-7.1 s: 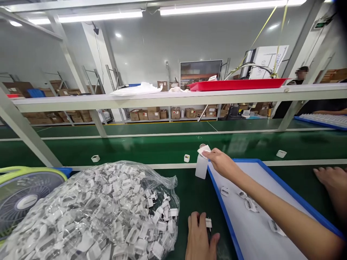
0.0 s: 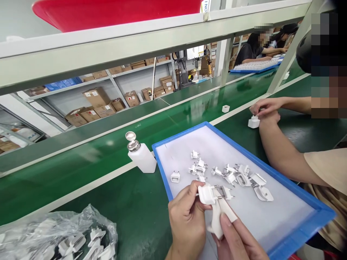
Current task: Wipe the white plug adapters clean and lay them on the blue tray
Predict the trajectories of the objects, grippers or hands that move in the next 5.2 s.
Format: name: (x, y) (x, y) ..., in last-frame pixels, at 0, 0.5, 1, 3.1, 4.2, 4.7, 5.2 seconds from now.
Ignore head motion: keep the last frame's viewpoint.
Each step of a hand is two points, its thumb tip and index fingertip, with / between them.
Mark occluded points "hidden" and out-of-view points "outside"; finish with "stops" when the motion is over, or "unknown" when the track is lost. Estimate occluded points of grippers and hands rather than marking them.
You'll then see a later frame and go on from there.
white wiping cloth: hidden (228, 201) (241, 201) (226, 202) hidden hidden (184, 226)
white plug adapter: (207, 194) (199, 184) (207, 184) (212, 192) hidden (174, 153) (174, 153)
left hand: (200, 196)/(211, 191) (203, 186)/(206, 184) (202, 179)/(212, 190) (204, 185)/(221, 208) (185, 162)/(180, 146) (137, 257)/outside (96, 242)/(96, 244)

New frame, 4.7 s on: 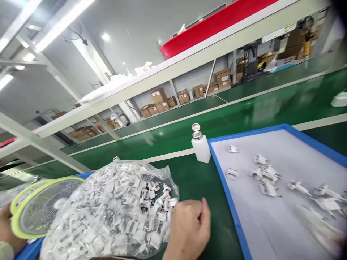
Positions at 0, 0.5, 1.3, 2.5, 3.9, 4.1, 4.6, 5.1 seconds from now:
white wiping cloth: hidden (243, 208) (196, 131) (318, 207) (274, 203) (265, 201) (290, 221) (320, 197)
white plug adapter: hidden hidden (199, 200) (274, 205) (253, 199) (250, 196) (260, 204) (294, 187)
left hand: (200, 206)/(195, 224) (166, 188)/(166, 189) (196, 206)/(202, 198) (279, 210)/(276, 201) (258, 198)/(268, 197) (247, 191)/(257, 197) (258, 201)/(276, 212) (304, 194)/(311, 189)

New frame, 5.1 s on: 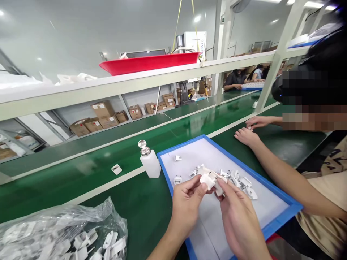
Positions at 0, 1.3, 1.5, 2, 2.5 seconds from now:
white wiping cloth: (218, 182) (227, 200) (222, 198) (225, 206) (224, 202)
white plug adapter: (207, 181) (212, 191) (212, 195) (217, 195) (212, 192)
left hand: (211, 184)/(214, 179) (214, 200)/(210, 182) (215, 205)/(217, 185) (221, 209)/(217, 187) (214, 198)/(210, 184)
right hand: (218, 181)/(212, 179) (227, 208)/(222, 191) (229, 216)/(219, 198) (225, 216)/(216, 201) (227, 209)/(220, 199)

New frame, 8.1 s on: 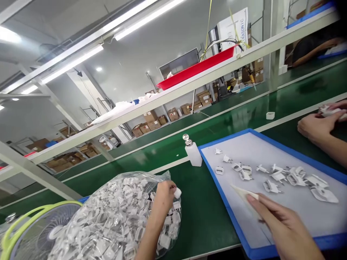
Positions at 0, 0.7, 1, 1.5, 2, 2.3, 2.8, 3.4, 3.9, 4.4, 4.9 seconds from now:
white wiping cloth: (247, 197) (187, 140) (187, 140) (187, 140) (187, 140) (187, 140) (186, 140) (186, 140) (186, 141) (189, 138) (187, 140)
white plug adapter: (177, 193) (200, 200) (203, 201) (202, 202) stops
left hand: (179, 188)/(179, 189) (195, 195)/(199, 183) (203, 214)/(193, 194) (202, 207)/(200, 196) (201, 207)/(201, 198) (200, 206)/(202, 198) (201, 206)/(202, 199) (202, 207)/(203, 199) (202, 208)/(203, 199) (190, 160)/(191, 142) (189, 160)/(190, 141)
right hand: (246, 201)/(241, 195) (188, 151)/(189, 146) (189, 151)/(190, 145) (190, 151)/(189, 145) (190, 151)/(190, 145) (191, 150)/(190, 144) (191, 150)/(190, 144) (192, 150)/(191, 145) (191, 149)/(191, 143) (190, 144)/(191, 139) (186, 146)/(185, 140)

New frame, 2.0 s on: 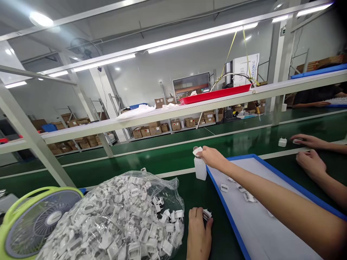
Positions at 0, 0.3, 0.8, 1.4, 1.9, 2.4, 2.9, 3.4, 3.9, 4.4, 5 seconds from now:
left hand: (206, 218)/(206, 210) (206, 218)/(206, 211) (206, 218)/(207, 211) (207, 219)/(207, 212) (207, 219)/(207, 212) (200, 170)/(203, 153) (199, 171)/(201, 153) (199, 172)/(201, 153) stops
right hand: (200, 162)/(200, 157) (201, 162)/(201, 156) (201, 162)/(200, 156) (201, 162)/(201, 156) (201, 160)/(201, 155) (201, 155)/(201, 152) (197, 157)/(196, 151) (198, 154)/(198, 150) stops

